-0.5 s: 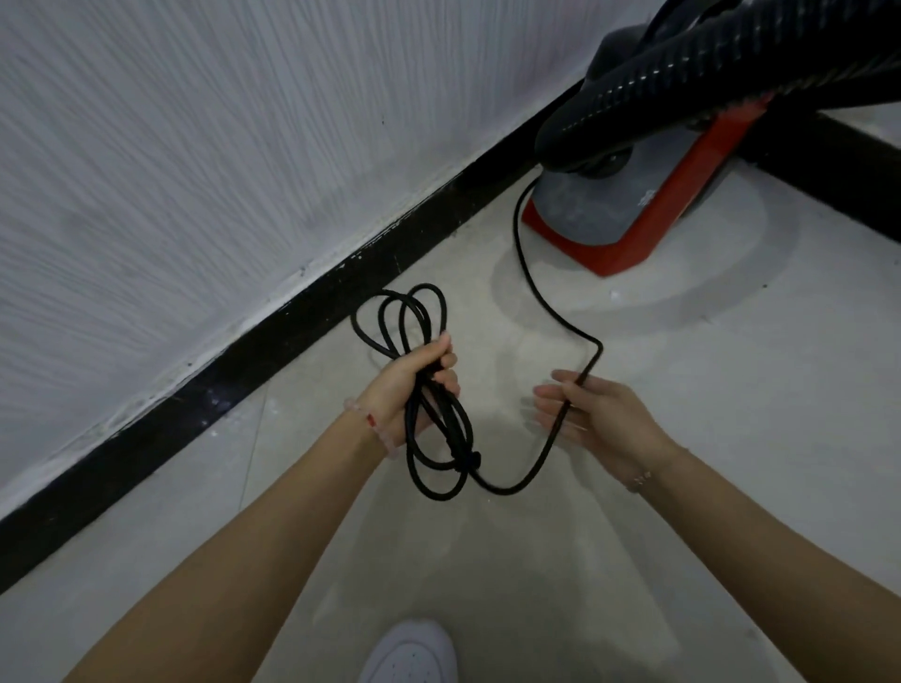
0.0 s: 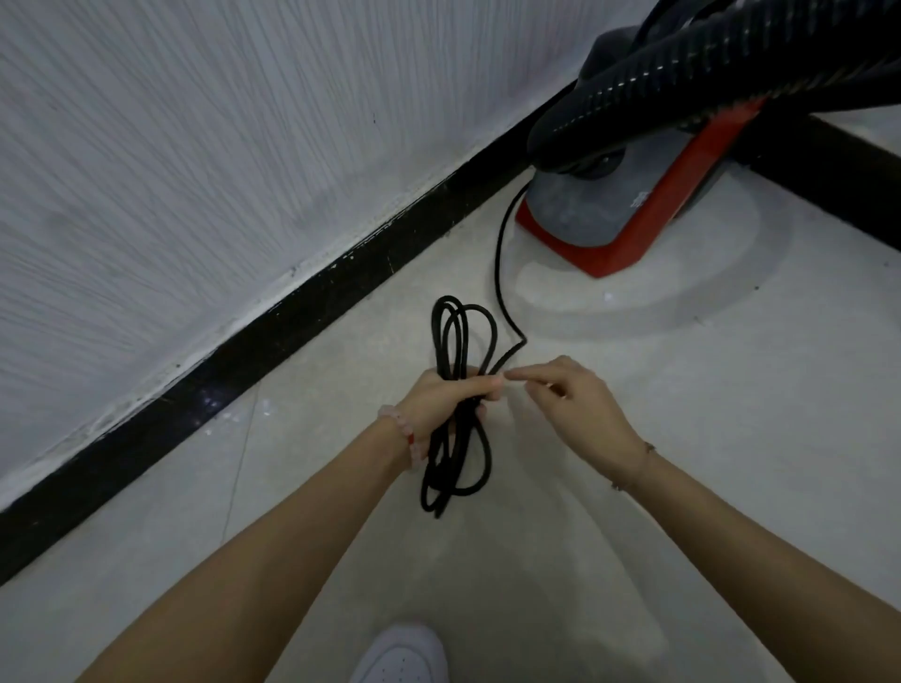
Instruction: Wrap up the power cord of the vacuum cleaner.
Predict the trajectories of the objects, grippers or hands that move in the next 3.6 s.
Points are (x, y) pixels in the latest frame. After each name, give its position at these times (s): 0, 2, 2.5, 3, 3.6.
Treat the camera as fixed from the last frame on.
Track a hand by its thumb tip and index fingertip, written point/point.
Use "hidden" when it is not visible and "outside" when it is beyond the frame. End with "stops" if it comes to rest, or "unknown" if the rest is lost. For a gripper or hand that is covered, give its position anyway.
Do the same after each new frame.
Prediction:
black coiled power cord: (456, 401) (481, 300) (473, 273) (475, 269) (484, 245)
left hand: (506, 379)/(503, 385) (477, 313)/(476, 320) (479, 299)/(485, 293) (490, 255)/(470, 247) (475, 241)/(468, 217)
right hand: (527, 375)/(499, 367) (459, 253)/(467, 278) (468, 228)/(476, 242) (472, 229)/(475, 236) (483, 246)/(472, 233)

